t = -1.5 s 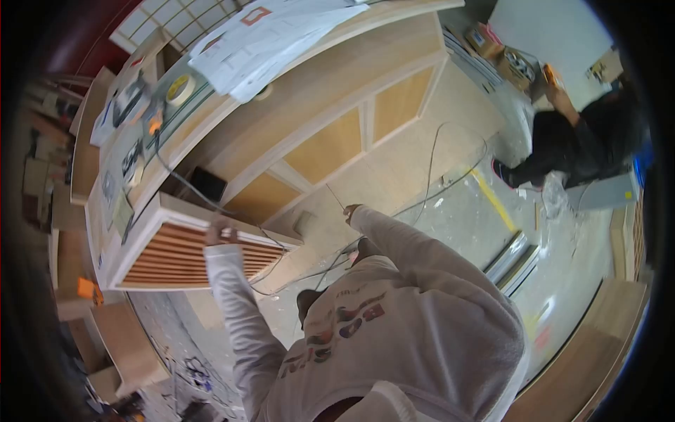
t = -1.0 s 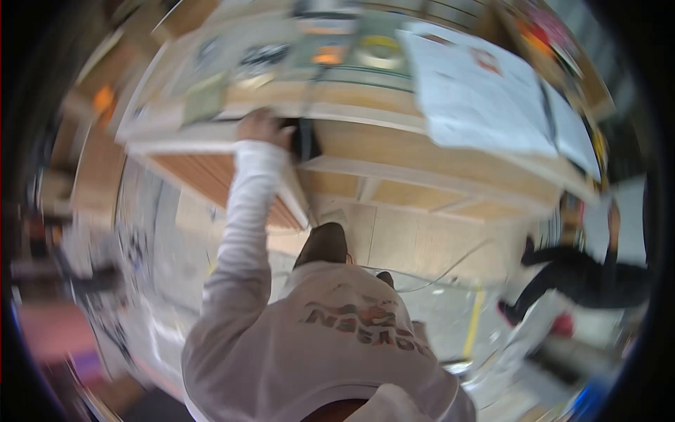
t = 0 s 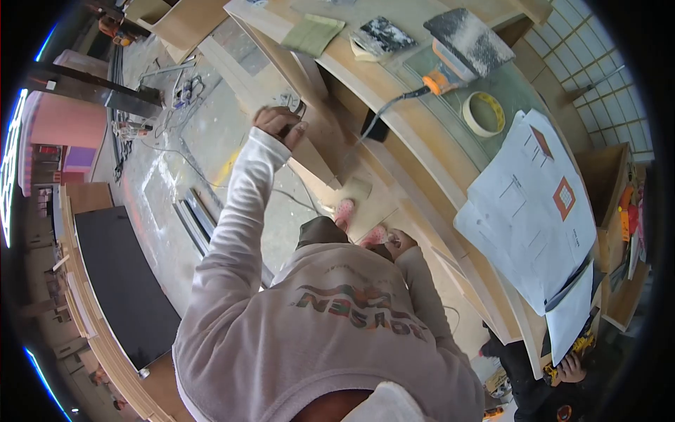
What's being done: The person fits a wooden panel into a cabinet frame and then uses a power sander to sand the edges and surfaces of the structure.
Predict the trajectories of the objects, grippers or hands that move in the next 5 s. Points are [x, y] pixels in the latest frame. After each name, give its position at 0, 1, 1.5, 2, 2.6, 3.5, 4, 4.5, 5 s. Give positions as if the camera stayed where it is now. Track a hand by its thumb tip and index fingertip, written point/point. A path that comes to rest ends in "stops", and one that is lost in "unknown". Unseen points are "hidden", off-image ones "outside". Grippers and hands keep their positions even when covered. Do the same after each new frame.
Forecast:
framed wooden panel with one slatted face: [264, 114] [205, 157] [200, 147] [234, 143] [198, 119] [167, 109] [161, 167] [158, 152] [130, 160]
left hand: [301, 123]/[297, 118] [253, 185]/[252, 169] [224, 187]/[221, 169] [160, 84]/[179, 74] [186, 73]/[199, 71] [177, 79]/[187, 81] [162, 113]/[170, 116] [143, 145]/[149, 148] [135, 154]/[139, 160]
right hand: [386, 241]/[390, 229] [331, 206]/[346, 180] [260, 201]/[287, 179] [244, 198]/[271, 187] [183, 158]/[212, 143] [142, 137]/[159, 127] [140, 222]/[160, 201] [137, 172]/[158, 151] [128, 189]/[143, 160]

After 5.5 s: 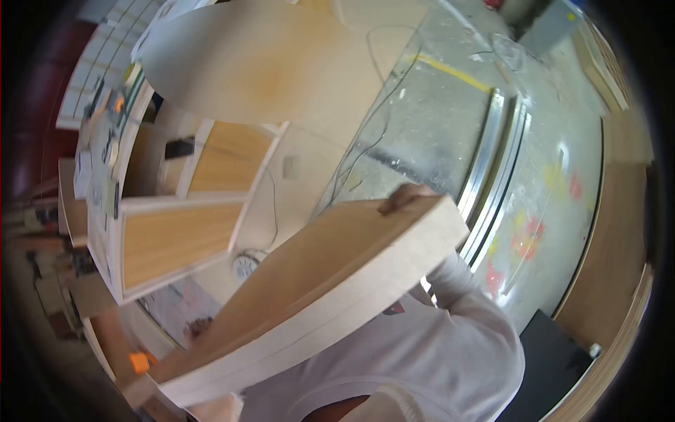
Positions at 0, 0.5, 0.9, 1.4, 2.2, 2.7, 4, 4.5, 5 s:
framed wooden panel with one slatted face: [311, 290] [357, 168] [368, 98] [350, 70] [321, 43] [275, 74] [270, 32] [270, 31] [277, 40]
left hand: [184, 320]/[198, 331] [267, 70]/[264, 78] [330, 2]/[329, 2] [324, 6]/[332, 8] [351, 135]/[326, 99] [265, 154]/[241, 152] [179, 95]/[183, 93] [190, 72]/[195, 71] [191, 82]/[195, 85]
right hand: [406, 233]/[397, 204] [483, 288]/[485, 260] [386, 171]/[410, 171] [354, 125]/[365, 117] [334, 122]/[325, 111] [321, 71]/[313, 58] outside outside outside

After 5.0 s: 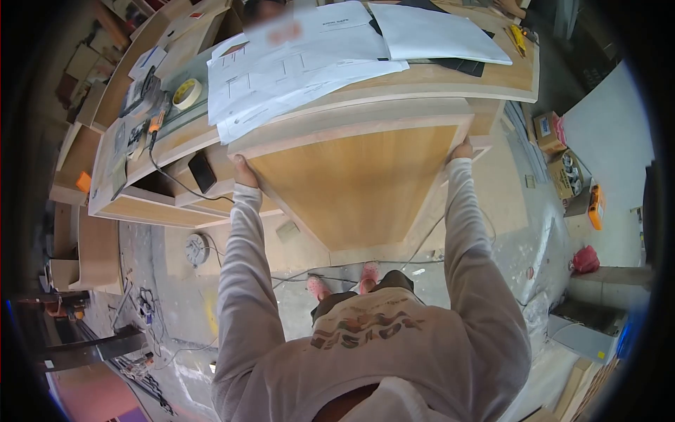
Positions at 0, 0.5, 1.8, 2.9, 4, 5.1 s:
gray and orange corded power sander: [145, 100] [145, 100] [154, 116] [491, 253] [492, 131] [486, 131]
left hand: [239, 153]/[248, 146] [180, 163]/[172, 160] [173, 125]/[178, 137] [331, 290]/[331, 270] [236, 129]/[240, 129] [232, 134]/[238, 133]
right hand: [461, 130]/[454, 123] [417, 242]/[417, 240] [389, 287]/[400, 278] [495, 268]/[499, 262] [483, 140]/[519, 138] [476, 133]/[515, 137]

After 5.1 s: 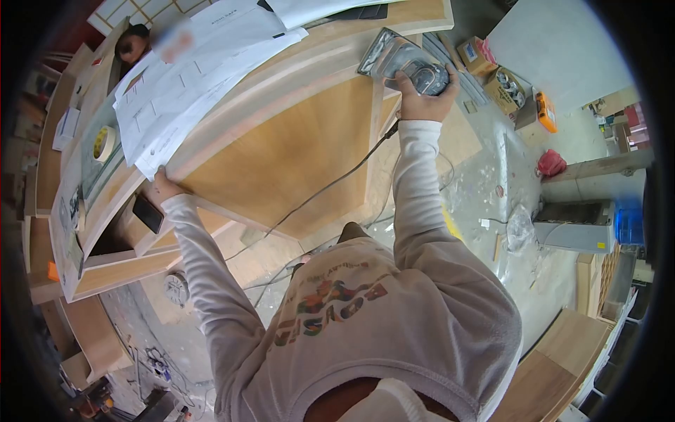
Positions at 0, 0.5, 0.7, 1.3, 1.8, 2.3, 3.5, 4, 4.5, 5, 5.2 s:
framed wooden panel with one slatted face: [293, 153] [271, 162] [289, 159] [284, 162] [295, 153] [293, 157] [291, 165] [280, 170] [268, 178] stops
gray and orange corded power sander: [407, 66] [330, 86] [395, 72] [360, 80] [426, 68] [402, 63] [349, 80] [263, 123] [269, 120] [197, 169] [247, 133]
left hand: [158, 165]/[163, 161] [151, 165]/[161, 158] [151, 168]/[159, 162] [151, 169]/[155, 165] [148, 169]/[154, 165] [151, 169]/[154, 166] [164, 173]/[156, 165] [175, 168]/[167, 159] [157, 173]/[164, 154] [253, 221]/[233, 206] [304, 193]/[281, 166]
right hand: [397, 72]/[441, 63] [328, 112]/[349, 82] [386, 79]/[433, 68] [353, 99]/[396, 74] [426, 73]/[459, 68] [396, 71]/[437, 60] [345, 96]/[395, 74] [275, 143]/[289, 106] [270, 138]/[307, 105] [215, 192]/[196, 168] [239, 163]/[243, 128]

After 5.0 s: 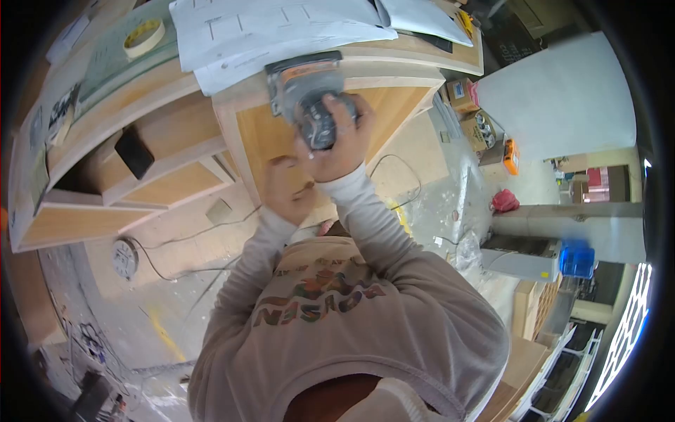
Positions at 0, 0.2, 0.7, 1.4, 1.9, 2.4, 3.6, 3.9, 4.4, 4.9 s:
gray and orange corded power sander: [310, 98] [353, 90] [431, 87] [391, 91] [340, 99] [264, 109] [252, 117] [315, 101] [401, 95] [326, 113]
left hand: [308, 177]/[293, 156] [365, 163]/[355, 133] [414, 125]/[411, 109] [402, 126]/[404, 116] [363, 133]/[350, 111] [300, 147]/[293, 136] [284, 152]/[280, 125] [334, 154]/[328, 137] [403, 137]/[394, 115] [353, 160]/[337, 142]
right hand: [306, 130]/[326, 95] [345, 113]/[387, 86] [429, 97]/[456, 79] [383, 117]/[418, 86] [330, 128]/[365, 84] [251, 151]/[265, 97] [240, 170]/[246, 115] [305, 149]/[330, 95] [394, 123]/[424, 88] [327, 145]/[348, 106]

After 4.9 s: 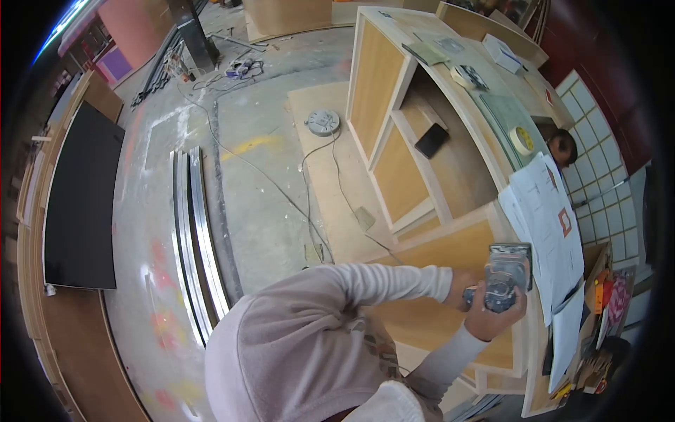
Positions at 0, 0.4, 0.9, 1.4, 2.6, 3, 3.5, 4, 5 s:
gray and orange corded power sander: [504, 277] [381, 220] [308, 262] [301, 289] [290, 273] [386, 320] [487, 318] [571, 317] outside
left hand: [467, 311]/[479, 296] [393, 271]/[406, 251] [327, 295]/[332, 284] [318, 318]/[323, 308] [296, 297]/[293, 291] [379, 342]/[378, 337] [471, 338]/[474, 329] [535, 358]/[541, 333] outside
right hand: [487, 282]/[517, 284] [378, 248]/[400, 225] [330, 293]/[338, 267] [306, 316]/[321, 292] [334, 379]/[338, 380] [341, 407]/[340, 408] [382, 397]/[383, 399] [451, 412]/[454, 414] [542, 390]/[545, 388]

